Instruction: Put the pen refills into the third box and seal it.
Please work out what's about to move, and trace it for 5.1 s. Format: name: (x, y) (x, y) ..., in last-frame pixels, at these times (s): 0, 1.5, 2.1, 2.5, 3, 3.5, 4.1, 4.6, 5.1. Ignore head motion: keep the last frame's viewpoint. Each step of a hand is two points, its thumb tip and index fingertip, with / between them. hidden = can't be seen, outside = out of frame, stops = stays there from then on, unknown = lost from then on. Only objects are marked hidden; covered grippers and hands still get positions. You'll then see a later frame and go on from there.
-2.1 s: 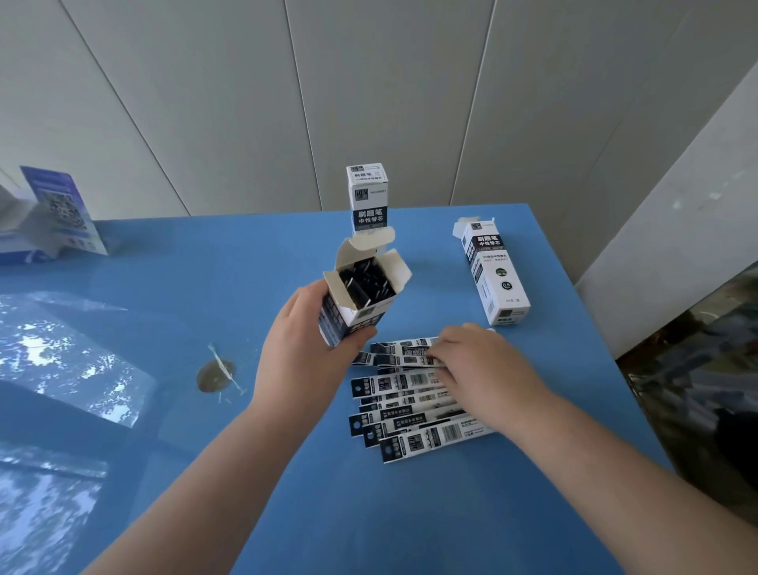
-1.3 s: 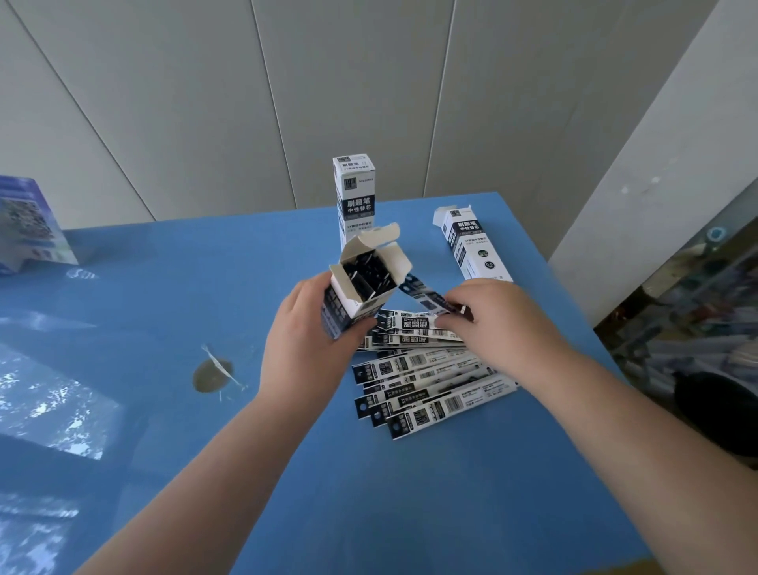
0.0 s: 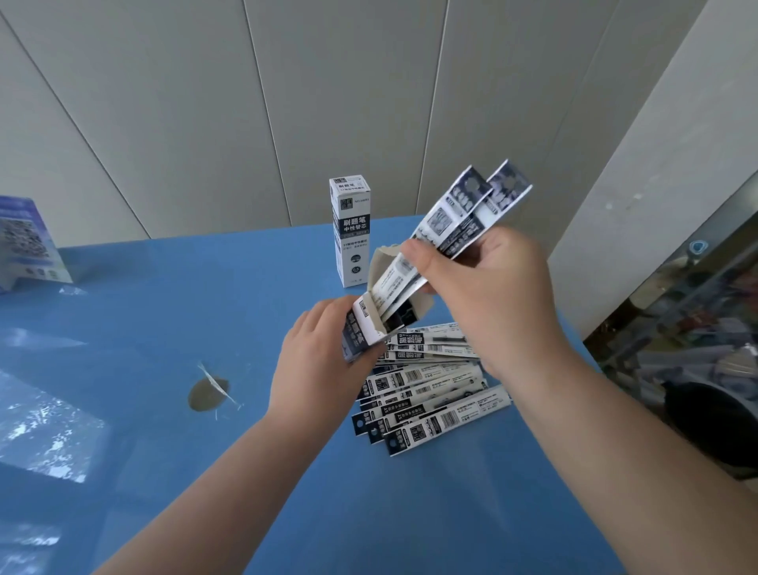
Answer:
white and black refill box: (373, 314) (363, 306) (362, 304) (361, 312) (365, 307) (361, 314) (359, 315) (357, 319) (361, 320)
pair of packaged pen refills: hidden hidden (406, 340) (435, 336) (473, 305) (489, 219) (427, 256) (393, 275) (392, 285)
left hand: (378, 342)/(363, 304) (370, 338)/(349, 302) (370, 336)/(345, 301) (374, 341)/(350, 315) (373, 337)/(349, 305) stops
right hand: (411, 244)/(417, 254) (393, 283)/(400, 275) (433, 355)/(438, 362) (437, 345)/(455, 349) (449, 318)/(455, 318) (456, 228)/(452, 239) (392, 284)/(404, 303) (380, 295)/(383, 290) (383, 299)/(400, 313)

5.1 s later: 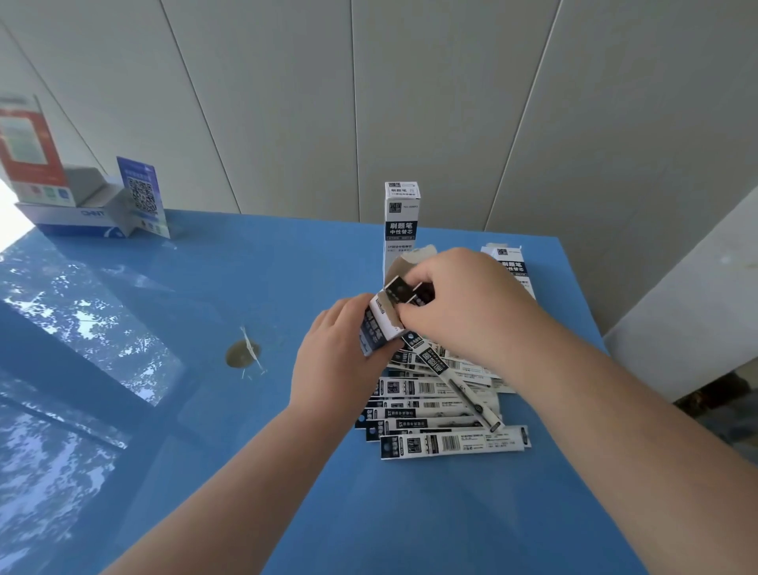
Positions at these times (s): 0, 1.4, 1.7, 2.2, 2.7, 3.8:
white and black refill box: (381, 320) (394, 319) (380, 296) (380, 310) (373, 311) (363, 305)
left hand: (396, 339)/(379, 305) (408, 344)/(389, 309) (390, 324)/(358, 262) (379, 308)/(374, 265) (365, 291)/(370, 271) (391, 334)/(358, 277)
right hand: (398, 303)/(411, 320) (403, 315)/(401, 323) (409, 283)/(423, 274) (394, 283)/(389, 250) (392, 274)/(397, 267) (375, 301)/(374, 281)

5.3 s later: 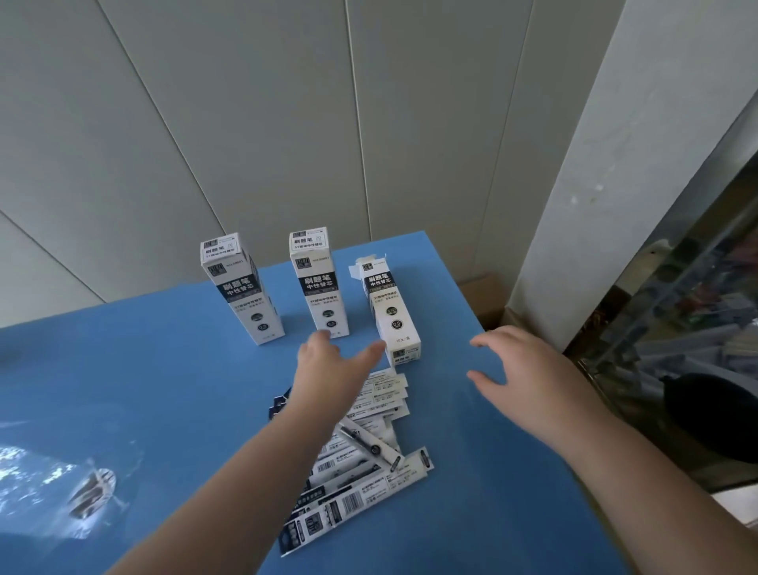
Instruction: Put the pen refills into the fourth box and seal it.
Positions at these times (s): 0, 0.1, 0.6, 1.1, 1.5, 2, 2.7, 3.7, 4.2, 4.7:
white and black refill box: (388, 309) (388, 309) (411, 304) (306, 386) (165, 466) (178, 471) (194, 484) (193, 468) (190, 463) (200, 459)
pair of packaged pen refills: hidden hidden hidden hidden (277, 444) (268, 462) (189, 510) hidden hidden hidden
pair of packaged pen refills: hidden hidden hidden hidden hidden hidden hidden (296, 469) (287, 457) (313, 445)
left hand: (380, 336)/(326, 329) (408, 340)/(358, 335) (429, 321)/(410, 315) (346, 450)/(307, 394) (229, 507)/(145, 491) (223, 516)/(144, 505) (218, 547)/(179, 492) (229, 512)/(178, 476) (233, 496)/(180, 495) (237, 499)/(182, 493)
right hand: (470, 365)/(469, 335) (473, 363)/(473, 334) (506, 402)/(505, 368) (385, 493)/(372, 449) (350, 471)/(342, 457) (320, 452)/(334, 465) (273, 422)/(250, 447) (307, 460)/(315, 435) (318, 449)/(325, 466) (324, 457)/(341, 457)

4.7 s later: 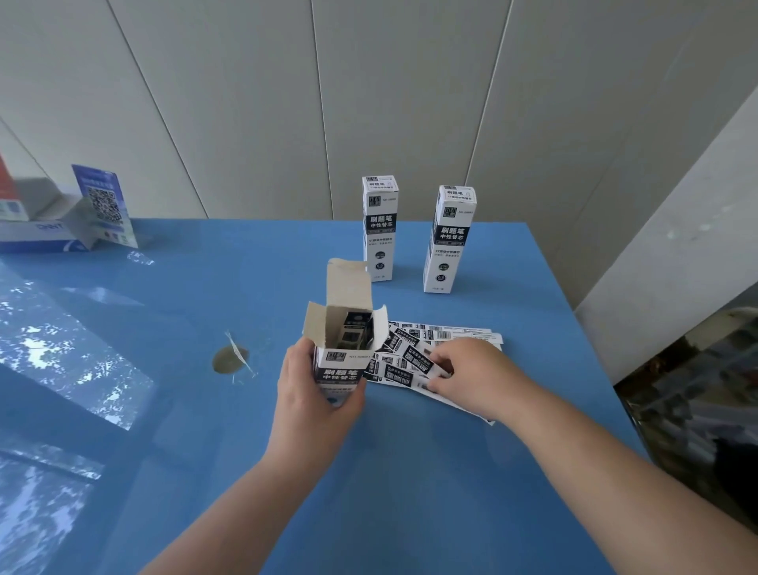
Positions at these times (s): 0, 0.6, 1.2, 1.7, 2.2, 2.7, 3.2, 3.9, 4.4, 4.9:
white and black refill box: (345, 343) (358, 342) (368, 352) (358, 339) (351, 334) (355, 329) (359, 326) (368, 328) (363, 333) (358, 326)
pair of packaged pen refills: (424, 365) (475, 299) (435, 245) hidden hidden hidden hidden hidden hidden hidden
pair of packaged pen refills: hidden hidden hidden (422, 343) (422, 343) (433, 330) (447, 320) (450, 177) (392, 215) hidden
left hand: (361, 385)/(335, 360) (370, 385)/(346, 342) (375, 389)/(353, 346) (374, 380)/(346, 331) (367, 372)/(341, 344) (375, 368)/(347, 335) (377, 366)/(350, 326) (374, 371)/(349, 327) (374, 368)/(347, 338) (379, 363)/(351, 325)
right hand: (428, 379)/(443, 383) (467, 311)/(448, 316) (411, 269)/(410, 276) (394, 302)/(399, 270) (426, 355)/(440, 350) (449, 355)/(448, 353) (449, 350)/(446, 340) (438, 221)/(445, 212) (370, 270)/(390, 255) (417, 373)/(422, 347)

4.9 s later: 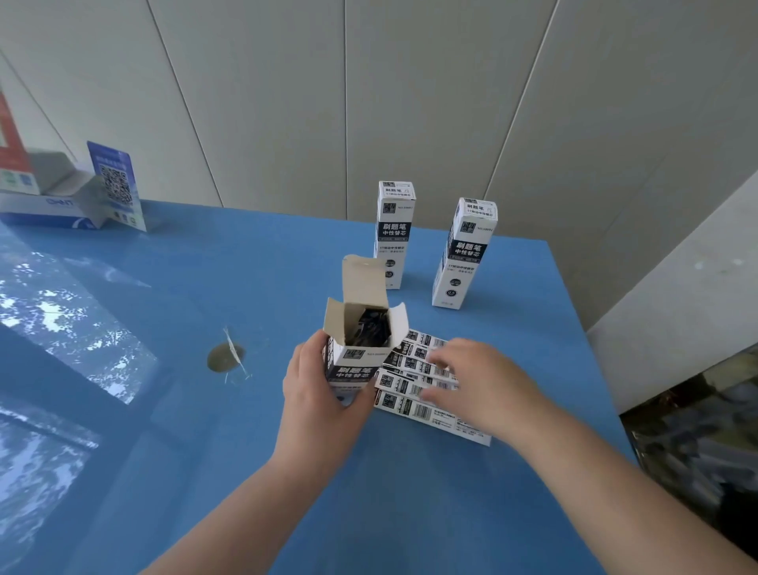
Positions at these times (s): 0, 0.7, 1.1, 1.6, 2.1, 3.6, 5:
white and black refill box: (359, 341) (366, 340) (361, 340) (366, 343) (367, 350) (365, 341) (377, 349)
pair of packaged pen refills: (417, 368) (424, 379) (446, 357) (477, 264) (464, 245) hidden hidden
pair of packaged pen refills: hidden hidden hidden hidden hidden (414, 383) (483, 258)
right hand: (417, 395)/(425, 366) (425, 402)/(446, 394) (440, 368)/(445, 375) (449, 283)/(441, 279) (420, 265)/(418, 268) (424, 403)/(432, 399) (441, 255)/(440, 272)

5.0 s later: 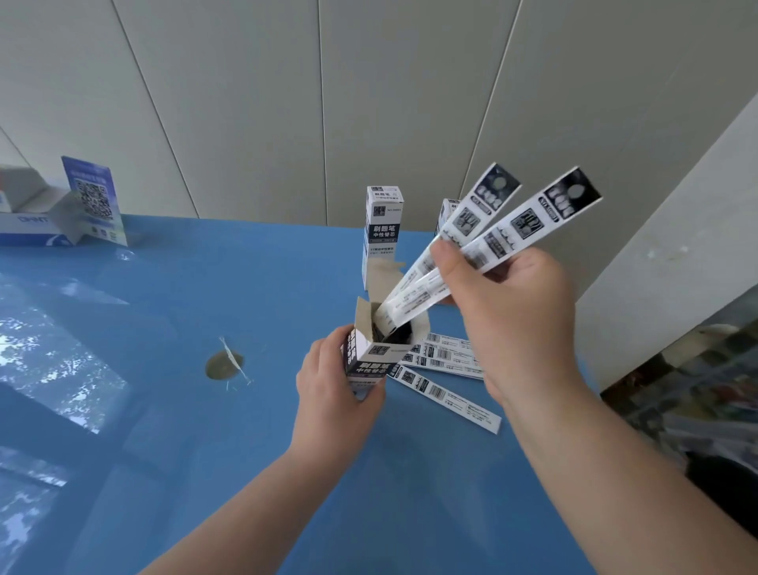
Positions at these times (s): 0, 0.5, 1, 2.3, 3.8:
white and black refill box: (379, 343) (372, 340) (370, 337) (416, 328) (389, 327)
pair of packaged pen refills: (444, 353) (444, 353) (444, 353) (561, 269) hidden
left hand: (379, 379)/(359, 336) (375, 380)/(353, 334) (376, 374)/(351, 335) (419, 366)/(397, 331) (405, 365)/(376, 328)
right hand: (442, 246)/(441, 262) (440, 272)/(433, 286) (444, 366)/(445, 341) (515, 276)/(497, 280) (435, 366)/(447, 332)

